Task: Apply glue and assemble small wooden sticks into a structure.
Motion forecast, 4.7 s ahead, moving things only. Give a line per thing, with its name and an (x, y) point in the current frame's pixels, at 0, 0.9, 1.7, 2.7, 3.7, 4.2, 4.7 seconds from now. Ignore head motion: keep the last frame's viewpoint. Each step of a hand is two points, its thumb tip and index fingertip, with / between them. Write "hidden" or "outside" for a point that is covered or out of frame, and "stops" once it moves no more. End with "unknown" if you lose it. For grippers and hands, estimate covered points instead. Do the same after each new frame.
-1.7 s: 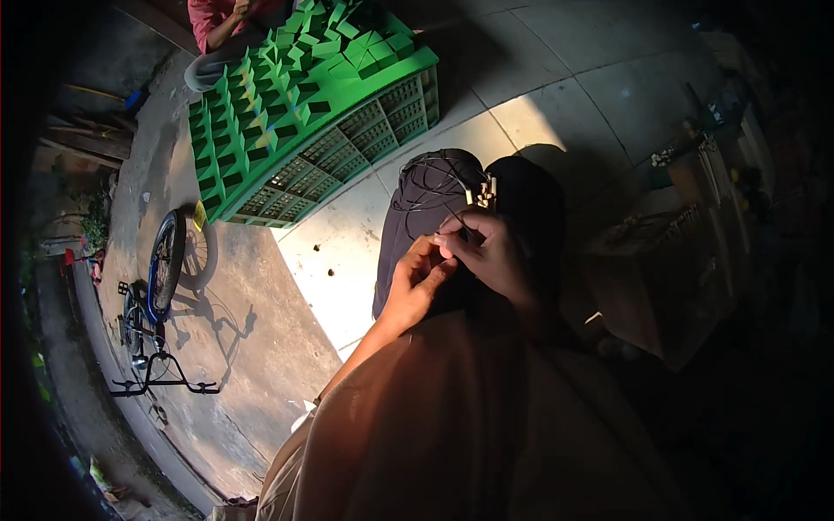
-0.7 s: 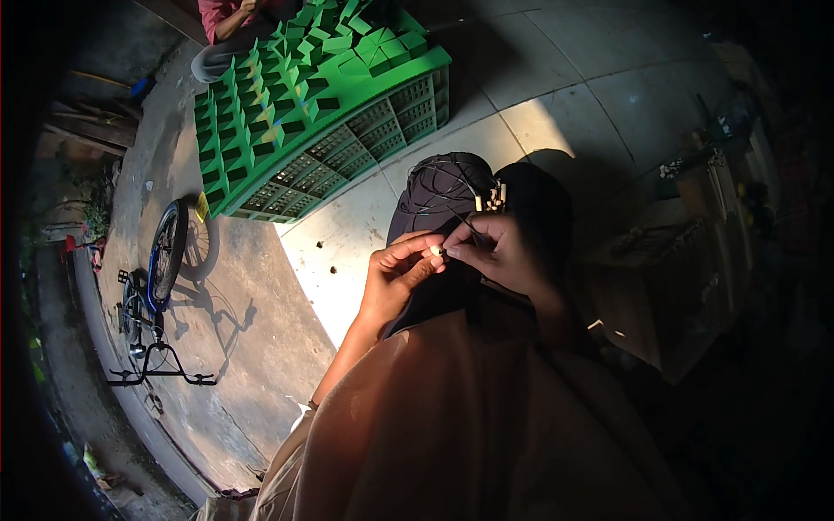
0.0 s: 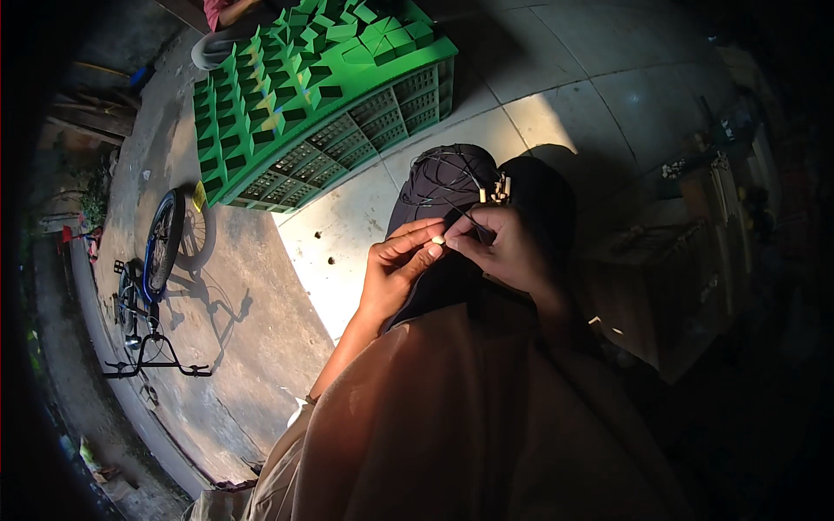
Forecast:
small wooden bead on black cord: (438, 240) (431, 226) (426, 224) (419, 240) (423, 245) stops
thin metal needle tool: (467, 219) (542, 194) (481, 234) (481, 240) (487, 237) stops
left hand: (437, 249)/(442, 228) (428, 234)/(431, 215) (423, 233)/(426, 214) (422, 247)/(415, 233) (433, 252)/(423, 237) (433, 257)/(424, 242) (432, 257)/(422, 235)
right hand: (455, 238)/(459, 238) (528, 195)/(487, 209) (459, 233)/(463, 226) (457, 237)/(464, 233) (467, 236)/(471, 231) (465, 238)/(472, 234) (451, 240)/(459, 240)

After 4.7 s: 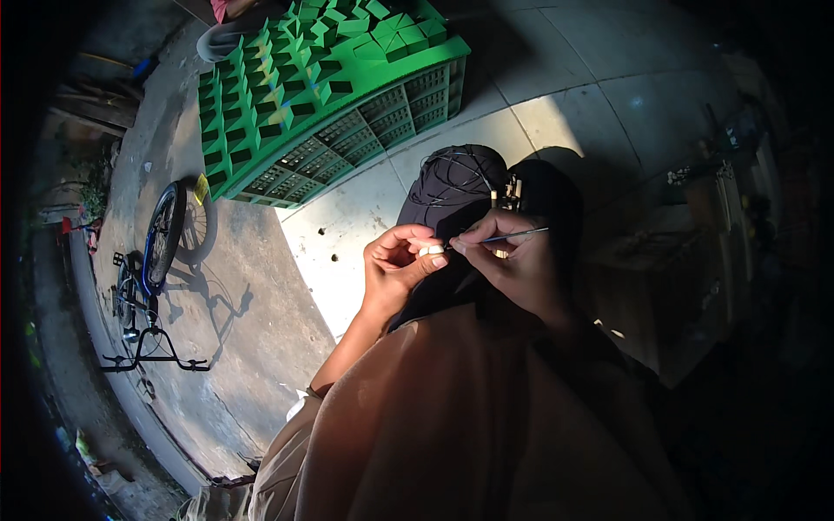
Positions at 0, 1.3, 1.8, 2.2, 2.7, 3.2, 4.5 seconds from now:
thin metal needle tool: (500, 237) (514, 236) (529, 241) (508, 242) (516, 248) (519, 239) (507, 245)
right hand: (466, 243)/(474, 243) (477, 241)/(487, 240) (499, 244)/(505, 241) (483, 245)/(489, 236) (483, 252)/(492, 250) (488, 244)/(497, 239) (470, 250)/(478, 251)

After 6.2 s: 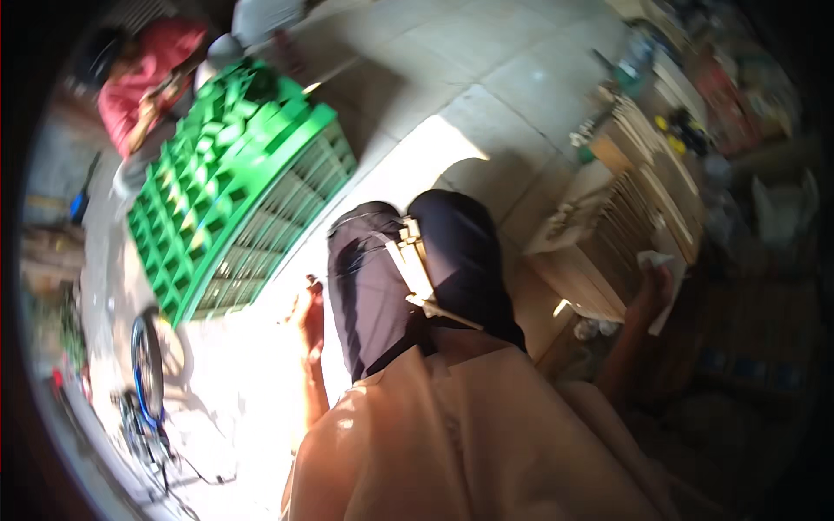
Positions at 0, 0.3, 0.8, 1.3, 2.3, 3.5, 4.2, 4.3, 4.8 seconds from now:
small wooden bead on black cord: (311, 279) (313, 286) (304, 290) (310, 289) (302, 288) (301, 286) (292, 271) (293, 270) (286, 275)
thin metal needle tool: hidden (516, 230) hidden hidden hidden hidden hidden hidden (679, 286)
small white glue bottle: (648, 264) (467, 236) (338, 273) (333, 273) (322, 271) (321, 271) (668, 261) stops
left hand: (304, 293)/(307, 279) (316, 293)/(313, 280) (310, 297)/(302, 285) (315, 295)/(308, 284) (307, 293)/(300, 284) (306, 292)/(300, 284) (294, 274)/(288, 266) (292, 273)/(287, 264) (287, 282)/(280, 271)
right hand: (645, 265)/(656, 261) (475, 246)/(476, 219) (345, 276)/(333, 263) (345, 274)/(328, 263) (339, 265)/(317, 261) (335, 266)/(316, 260) (662, 261)/(670, 265) (661, 267)/(669, 271) (648, 271)/(655, 270)

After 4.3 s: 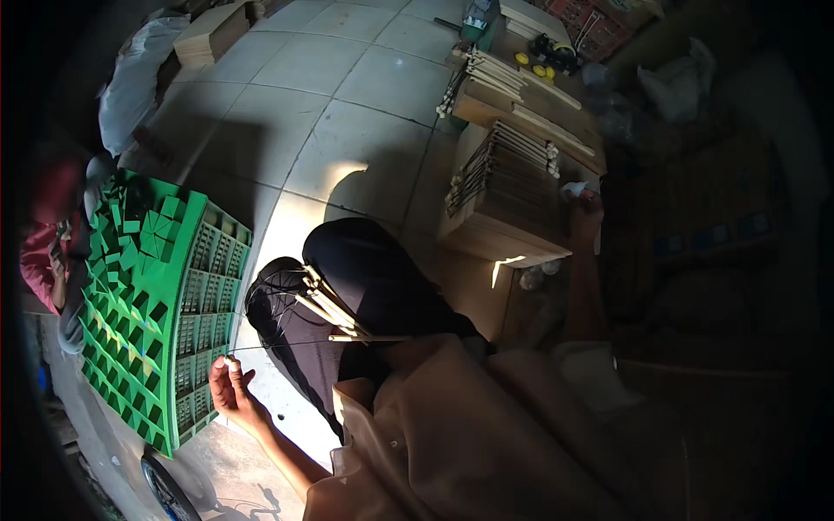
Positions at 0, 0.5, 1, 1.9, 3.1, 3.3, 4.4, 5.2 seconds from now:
thin metal needle tool: hidden (595, 203) hidden hidden hidden hidden (379, 286) (395, 293)
wooden stick with black cord: (367, 339) (367, 339) (340, 278) (504, 77) hidden hidden hidden hidden
clear plastic bag: hidden hidden hidden (542, 302) (533, 310) (528, 312) (353, 348) (365, 366)
left hand: (231, 364)/(224, 358) (230, 375)/(219, 368) (224, 356)/(213, 347) (242, 359)/(216, 349) (239, 329)/(216, 314) (244, 335)/(227, 315) (311, 356)/(316, 348) (351, 381)/(334, 376)
right hand: (572, 192)/(581, 192) (557, 204)/(564, 200) (369, 288)/(371, 277) (507, 101)/(511, 96) (548, 298)/(553, 302) (536, 308)/(542, 311) (385, 315)/(383, 306) (381, 355)/(372, 351)

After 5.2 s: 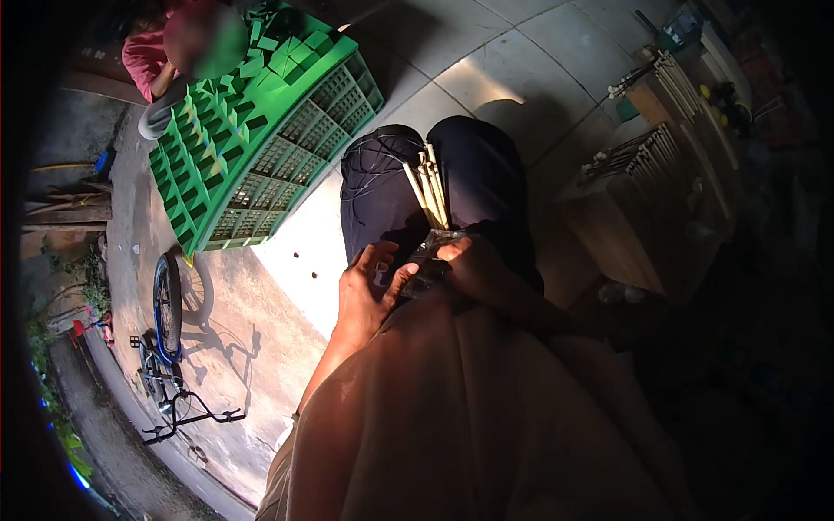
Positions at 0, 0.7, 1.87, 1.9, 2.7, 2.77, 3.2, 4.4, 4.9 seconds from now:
thin metal needle tool: (500, 207) (511, 220) hidden hidden hidden hidden hidden hidden hidden
bundle of wooden sticks with black cords: (429, 190) (429, 190) (429, 190) (429, 190) (429, 190) (429, 190) (429, 190) (431, 209) (600, 79)
clear plastic bag: (427, 260) (417, 276) (442, 267) (442, 267) (444, 264) (441, 269) (426, 276) (440, 274) (389, 208)
left hand: (405, 267)/(392, 255) (356, 286)/(355, 284) (367, 273)/(362, 270) (369, 273)/(363, 269) (389, 288)/(376, 276) (387, 287)/(374, 275) (377, 256)/(382, 242) (420, 293)/(423, 258) (360, 196)/(364, 178)
right hand: (446, 265)/(440, 256) (481, 255)/(479, 250) (491, 231)/(491, 223) (493, 230)/(492, 223) (462, 260)/(464, 225) (460, 263)/(462, 234) (432, 240)/(451, 201) (415, 204)/(423, 195) (593, 44)/(586, 47)

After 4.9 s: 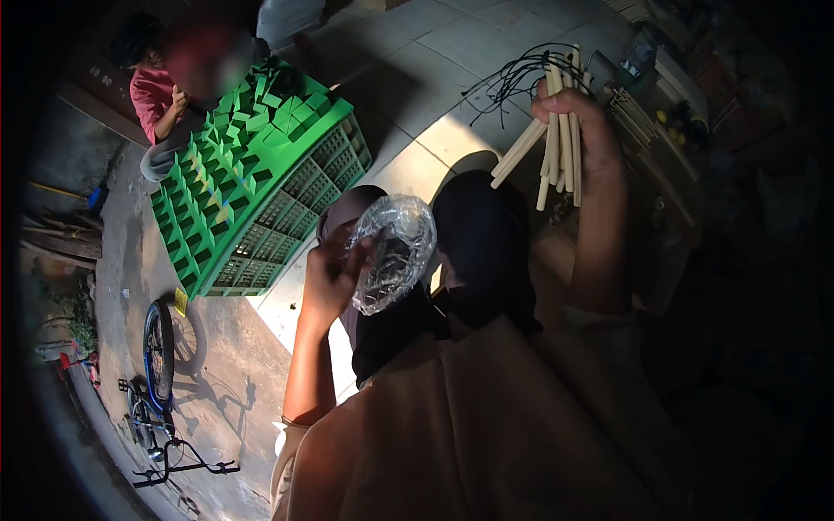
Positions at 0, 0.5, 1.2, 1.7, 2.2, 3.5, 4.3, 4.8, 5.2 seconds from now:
bundle of wooden sticks with black cords: (556, 130) (572, 155) (422, 139) (189, 288) (167, 333) hidden hidden outside outside
clear plastic bag: (392, 251) (481, 171) hidden hidden hidden hidden hidden hidden hidden
left hand: (368, 241)/(370, 226) (462, 155)/(454, 123) (244, 360)/(233, 355) (272, 391)/(265, 388) (211, 373)/(229, 361) unknown
right hand: (550, 103)/(545, 105) (565, 142)/(561, 139) (415, 126)/(404, 113) (202, 301)/(184, 269) (171, 339)/(173, 337) unknown

